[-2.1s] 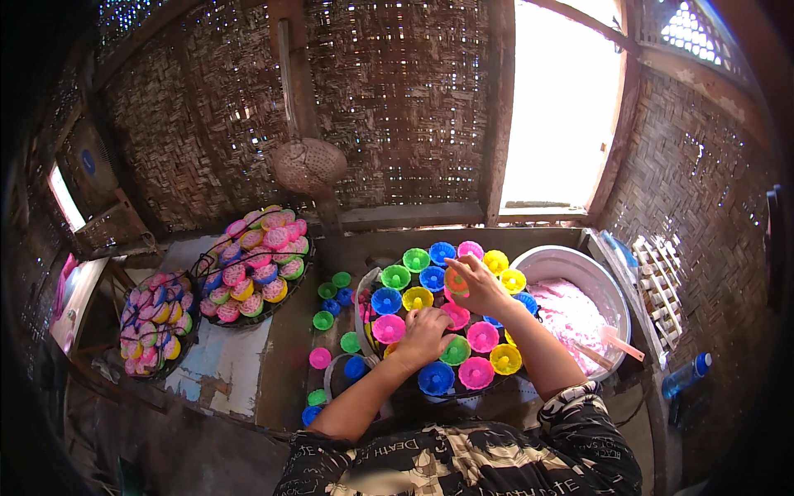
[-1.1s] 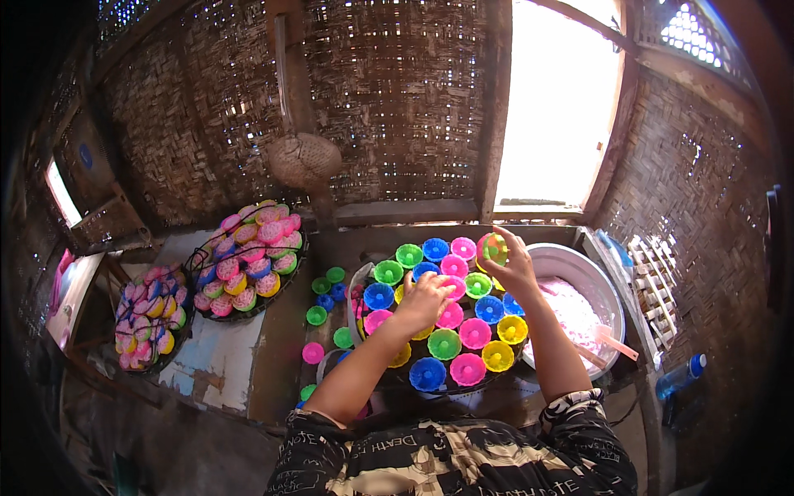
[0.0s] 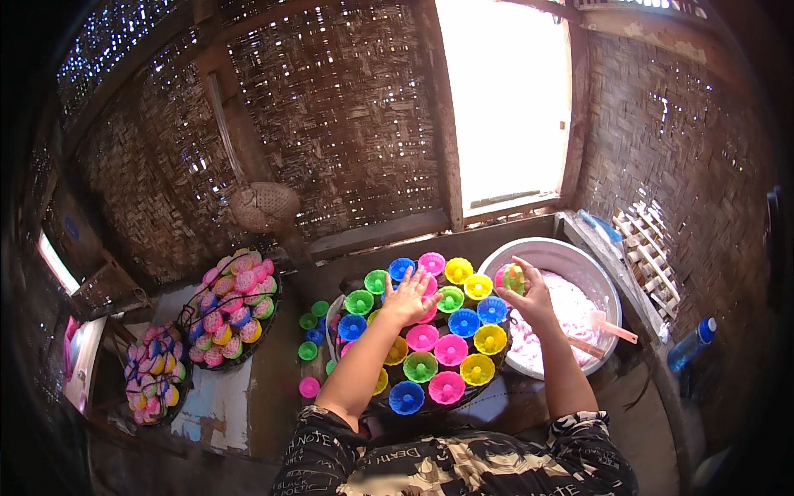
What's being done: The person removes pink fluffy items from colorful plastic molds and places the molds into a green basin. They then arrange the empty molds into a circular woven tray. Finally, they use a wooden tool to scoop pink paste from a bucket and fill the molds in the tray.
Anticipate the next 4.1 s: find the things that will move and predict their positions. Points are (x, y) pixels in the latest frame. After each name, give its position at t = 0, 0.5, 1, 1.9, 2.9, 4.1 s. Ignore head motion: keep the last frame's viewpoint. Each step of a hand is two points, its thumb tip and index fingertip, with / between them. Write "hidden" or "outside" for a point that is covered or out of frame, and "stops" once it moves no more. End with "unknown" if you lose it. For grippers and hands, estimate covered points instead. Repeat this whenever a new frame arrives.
green plastic mold: (514, 278) (515, 280) (500, 288) (304, 406) (304, 408) (305, 421)
left hand: (441, 297)/(426, 273) (444, 305)/(436, 279) (445, 283)/(436, 250) (292, 401)/(303, 396) (287, 399)/(300, 395) (318, 423)/(321, 421)
right hand: (501, 291)/(512, 259) (501, 293)/(513, 261) (484, 305)/(497, 259) (400, 356)/(393, 318) (409, 448)/(389, 422) (535, 464)/(518, 431)

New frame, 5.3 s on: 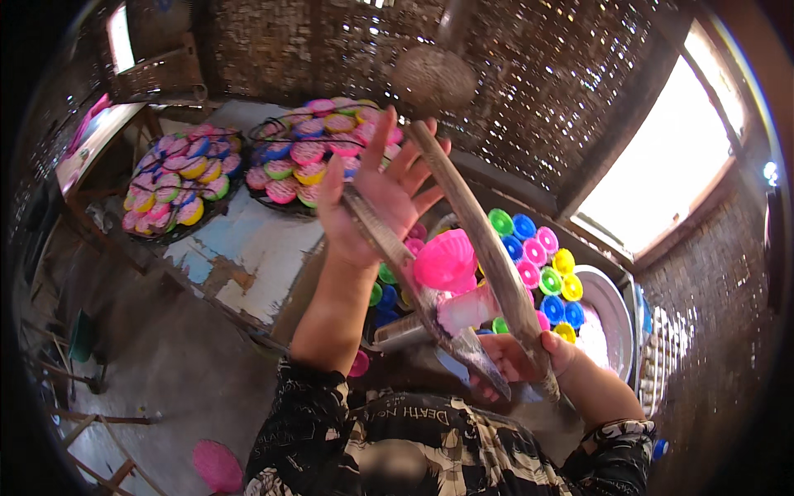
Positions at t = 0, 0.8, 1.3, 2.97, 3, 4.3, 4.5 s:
wooden press handle with metal barrel: (437, 316) (449, 317) (530, 331) (509, 336) (509, 332) (497, 299) (497, 293)
wooden press handle with plunger: (496, 273) (518, 251) (573, 304) (541, 325) (541, 315) (510, 290) (509, 283)
left hand: (327, 175)/(394, 124) (337, 197)/(426, 107) (472, 187)/(521, 191) (437, 194)/(491, 202) (436, 185)/(495, 190) (409, 171)/(452, 177) (410, 164)/(450, 170)
right hand: (549, 337)/(473, 354) (587, 317)/(490, 366) (617, 349)/(550, 376) (580, 374)/(547, 373) (583, 368)/(547, 371) (544, 324)/(533, 346) (543, 320)/(535, 338)

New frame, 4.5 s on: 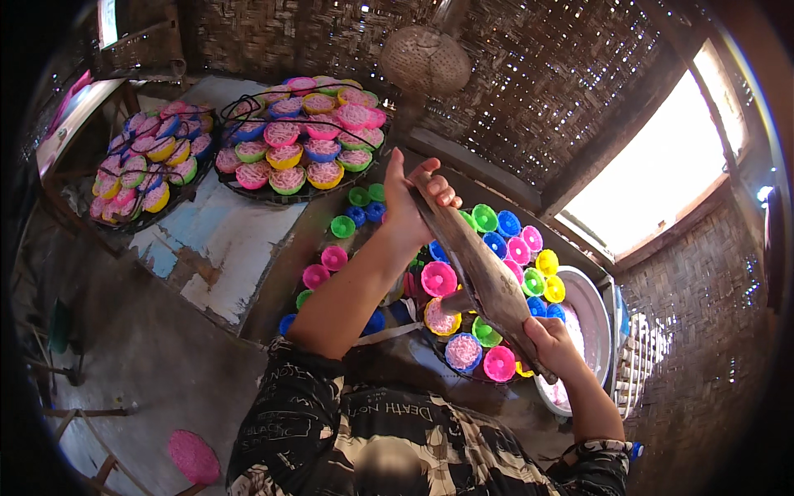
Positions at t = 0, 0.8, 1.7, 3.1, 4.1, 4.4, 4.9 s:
wooden press handle with metal barrel: (480, 295) (521, 277) (572, 378) (558, 353) (547, 307) (590, 327) (586, 329)
wooden press handle with plunger: (493, 285) (541, 266) (630, 423) (569, 380) (563, 368) (579, 368) (574, 364)
wooden-handled spatula: hidden hidden hidden (568, 375) (618, 360) (648, 345) (653, 352)
left hand: (393, 150)/(437, 160) (478, 264)/(501, 218) (527, 388)/(538, 372) (558, 377)/(553, 340) (559, 337)/(559, 318) (597, 335)/(600, 316) (592, 337)/(583, 322)
right hand: (525, 324)/(515, 341) (555, 326)/(522, 336) (613, 424)/(659, 383) (560, 370)/(557, 370) (627, 379)/(621, 371) (654, 369)/(650, 357) (641, 350)/(647, 340)

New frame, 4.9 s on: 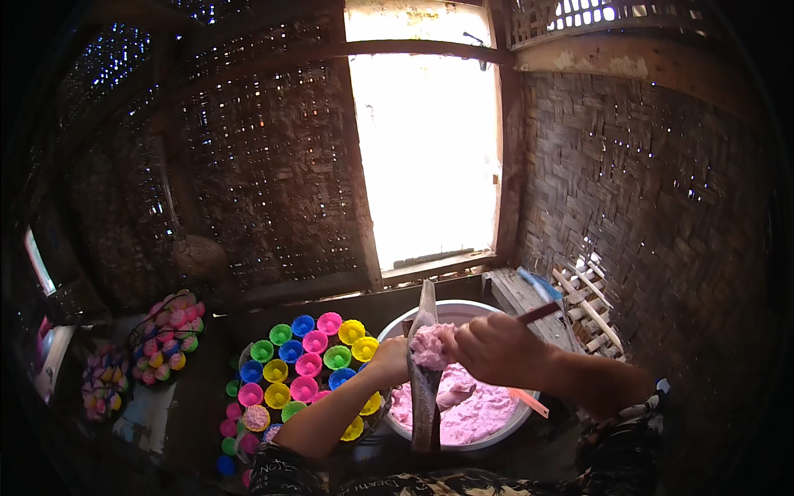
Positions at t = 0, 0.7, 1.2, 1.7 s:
wooden press handle with metal barrel: (424, 362) (404, 356) (418, 361) (410, 356)
wooden-handled spatula: (490, 332) (509, 315) (476, 319) (489, 315)
left hand: (431, 366)/(422, 356) (415, 361)/(417, 342) (424, 368)/(422, 351) (411, 368)/(415, 341)
right hand: (465, 346)/(458, 332) (519, 327)/(525, 309) (455, 344)/(449, 336) (514, 315)/(522, 304)

